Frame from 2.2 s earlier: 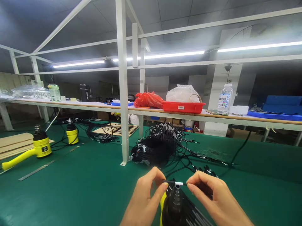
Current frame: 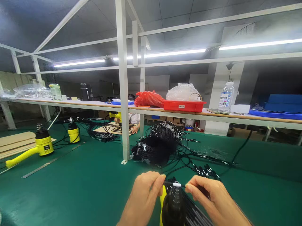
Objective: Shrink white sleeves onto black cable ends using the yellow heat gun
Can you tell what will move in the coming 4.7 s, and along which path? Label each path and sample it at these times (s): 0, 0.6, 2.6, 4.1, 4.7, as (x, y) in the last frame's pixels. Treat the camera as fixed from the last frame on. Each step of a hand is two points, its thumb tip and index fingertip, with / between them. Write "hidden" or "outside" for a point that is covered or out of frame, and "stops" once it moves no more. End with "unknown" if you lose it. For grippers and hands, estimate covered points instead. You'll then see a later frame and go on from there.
black cable with white sleeve: hidden hidden hidden (183, 189) (179, 182)
left hand: (163, 175)/(158, 196) (165, 175)/(162, 191) (151, 175)/(146, 178) (165, 187)/(165, 184) (167, 179)/(164, 189)
right hand: (186, 181)/(193, 201) (188, 181)/(193, 197) (186, 190)/(188, 191) (190, 185)/(199, 200) (185, 181)/(193, 191)

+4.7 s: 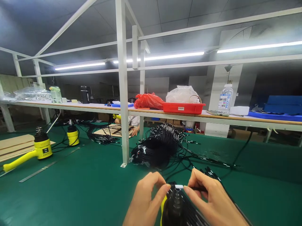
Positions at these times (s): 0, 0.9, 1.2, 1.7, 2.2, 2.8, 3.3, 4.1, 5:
black cable with white sleeve: (179, 186) (179, 187) (179, 186) (179, 186) (178, 189) (178, 188) (199, 161) hidden hidden
black cable with white sleeve: hidden hidden hidden hidden hidden hidden hidden (180, 182) (184, 198)
left hand: (167, 183)/(164, 193) (165, 180)/(161, 195) (166, 181)/(165, 190) (165, 180)/(164, 192) (163, 175)/(157, 198) (163, 178)/(159, 195) (157, 173)/(156, 180) (154, 181)/(148, 192) (164, 194)/(166, 202)
right hand: (185, 185)/(194, 196) (190, 185)/(192, 198) (189, 186)/(190, 198) (189, 186)/(189, 197) (189, 186)/(192, 204) (187, 188)/(196, 208) (205, 168)/(206, 173) (187, 190)/(189, 192) (198, 201)/(205, 220)

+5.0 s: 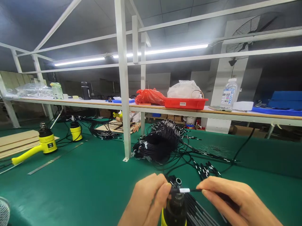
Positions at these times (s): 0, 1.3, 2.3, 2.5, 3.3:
black cable with white sleeve: (185, 190) (180, 179) stops
left hand: (166, 186)/(168, 193) (169, 176)/(168, 184) (167, 174)/(166, 183) stops
right hand: (199, 192)/(205, 210) (187, 178)/(196, 190) (188, 178)/(190, 189) (189, 178)/(191, 191) (189, 178)/(194, 191)

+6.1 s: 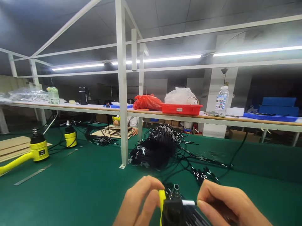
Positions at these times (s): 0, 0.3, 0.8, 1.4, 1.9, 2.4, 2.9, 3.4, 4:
black cable with white sleeve: hidden (184, 197) (178, 186) (178, 185) stops

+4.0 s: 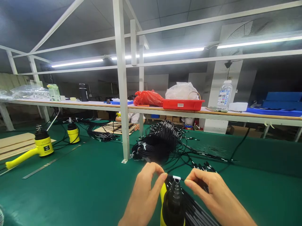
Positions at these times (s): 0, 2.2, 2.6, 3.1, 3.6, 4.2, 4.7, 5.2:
black cable with white sleeve: hidden (184, 190) (183, 188) (180, 184) (179, 179) stops
left hand: (164, 170)/(164, 180) (166, 181)/(162, 198) (166, 182)/(163, 199) (165, 177)/(162, 194) (167, 172)/(164, 186) (167, 173)/(166, 183) (167, 176)/(167, 182) (165, 170)/(162, 190)

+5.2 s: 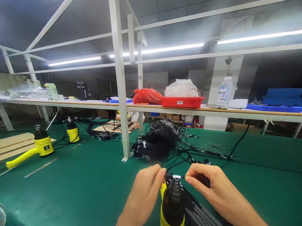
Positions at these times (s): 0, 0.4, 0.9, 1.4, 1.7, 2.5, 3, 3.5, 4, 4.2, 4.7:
black cable with white sleeve: hidden hidden hidden hidden hidden hidden (195, 164) (189, 181) (179, 177) stops
left hand: (164, 168)/(161, 187) (165, 172)/(166, 180) (166, 170)/(163, 185) (163, 169)/(160, 187) (164, 170)/(166, 175) (151, 170)/(147, 174) (154, 170)/(151, 178) (167, 186)/(170, 187) (165, 172)/(162, 186) (165, 171)/(163, 183) (164, 174)/(164, 180)
right hand: (185, 176)/(191, 189) (186, 176)/(189, 187) (186, 176)/(189, 189) (186, 177)/(194, 194) (186, 174)/(193, 188) (185, 187)/(188, 187) (199, 163)/(203, 172) (192, 176)/(202, 192) (185, 175)/(194, 186) (184, 173)/(191, 185) (186, 175)/(190, 189)

